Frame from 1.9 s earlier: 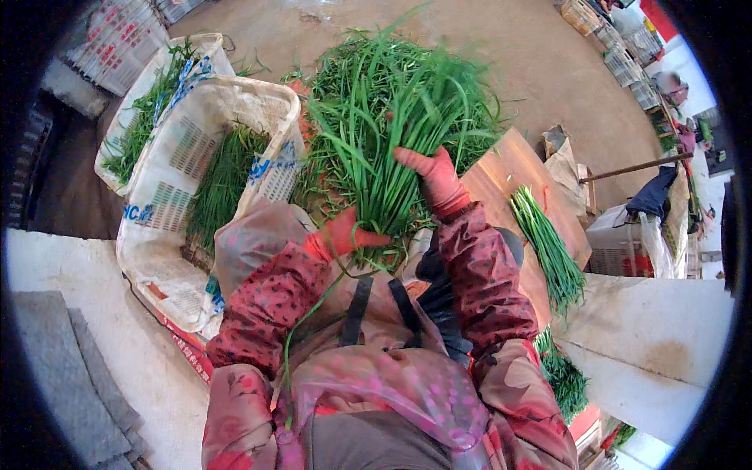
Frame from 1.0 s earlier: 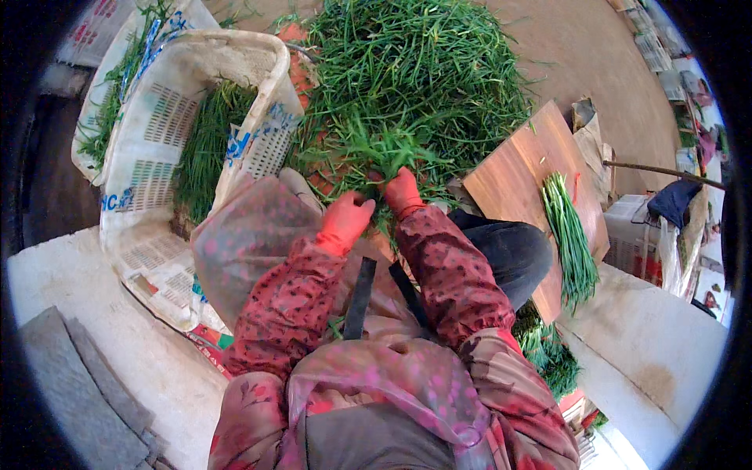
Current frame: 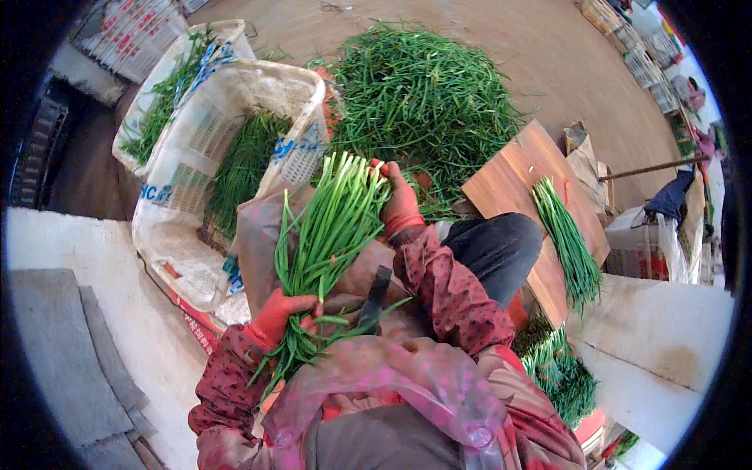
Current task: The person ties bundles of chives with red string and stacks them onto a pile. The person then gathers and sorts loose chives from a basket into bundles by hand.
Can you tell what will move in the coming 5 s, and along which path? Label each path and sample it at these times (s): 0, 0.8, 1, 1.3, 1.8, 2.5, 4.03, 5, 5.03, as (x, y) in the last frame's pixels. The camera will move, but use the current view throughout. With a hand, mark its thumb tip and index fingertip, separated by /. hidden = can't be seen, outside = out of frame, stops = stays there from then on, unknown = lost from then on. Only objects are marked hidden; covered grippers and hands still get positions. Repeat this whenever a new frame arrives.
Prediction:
bunch of green chives: (323, 244) (300, 277) (302, 276) (297, 275) (269, 265) (283, 272) (300, 243) (353, 263) (352, 264)
left hand: (315, 301)/(318, 306) (297, 324)/(302, 337) (303, 325)/(306, 340) (298, 326)/(299, 332) (274, 306)/(270, 300) (280, 316)/(277, 308) (282, 272)/(286, 252) (346, 268)/(343, 245) (345, 270)/(346, 253)
right hand: (392, 163)/(366, 162) (351, 230)/(348, 233) (400, 181)/(392, 188) (335, 236)/(339, 246) (325, 210)/(320, 214) (347, 182)/(339, 177) (410, 161)/(405, 166) (368, 196)/(328, 202) (369, 199)/(333, 203)

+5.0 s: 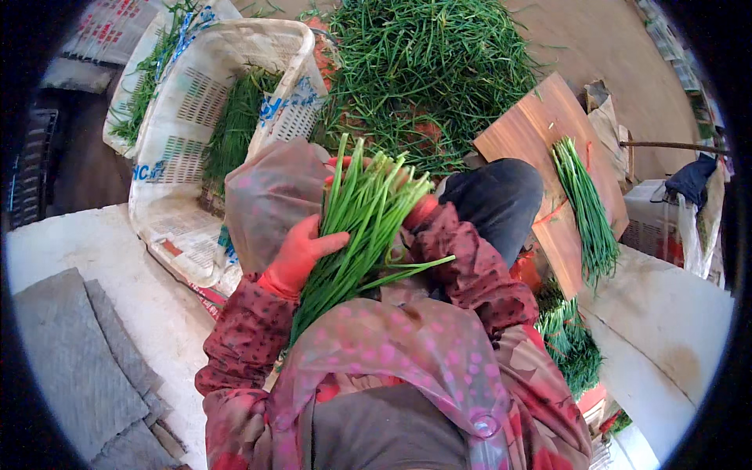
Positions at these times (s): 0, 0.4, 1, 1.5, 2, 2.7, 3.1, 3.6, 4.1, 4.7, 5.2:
bunch of green chives: (355, 229) (355, 240) (365, 247) (365, 240) (362, 253) (364, 251) (354, 255) (363, 232) (344, 237) (337, 240) (348, 239)
left hand: (346, 237)/(349, 215) (333, 238)/(343, 226) (344, 242)/(351, 239) (342, 236)/(353, 234) (342, 235)/(352, 235) (337, 242)/(346, 235) (326, 225)/(353, 218) (353, 244)/(363, 235) (334, 251)/(345, 232) stops
right hand: (374, 155)/(333, 160) (372, 202)/(363, 178) (373, 199)/(369, 182) (418, 113)/(415, 116) (366, 210)/(365, 198) (357, 205)/(347, 183) (381, 217)/(371, 213) (407, 203)/(410, 182) (452, 145)/(439, 145) (362, 217)/(362, 210) (453, 86)/(458, 65)

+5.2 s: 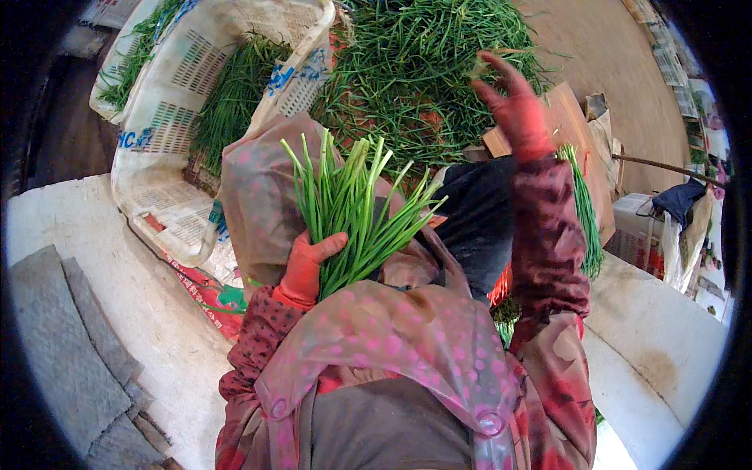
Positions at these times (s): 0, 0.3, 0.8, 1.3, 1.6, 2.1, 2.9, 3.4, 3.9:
left hand: (343, 235)/(348, 217) (321, 221)/(339, 214) (328, 222)/(347, 219) (342, 237)/(339, 215) stops
right hand: (474, 79)/(481, 61) (378, 184)/(383, 163) (373, 189)/(373, 185) (448, 116)/(453, 115) (384, 154)/(393, 134) (434, 86)/(422, 103) (370, 182)/(382, 166) (398, 141)/(409, 140) (428, 119)/(429, 116)

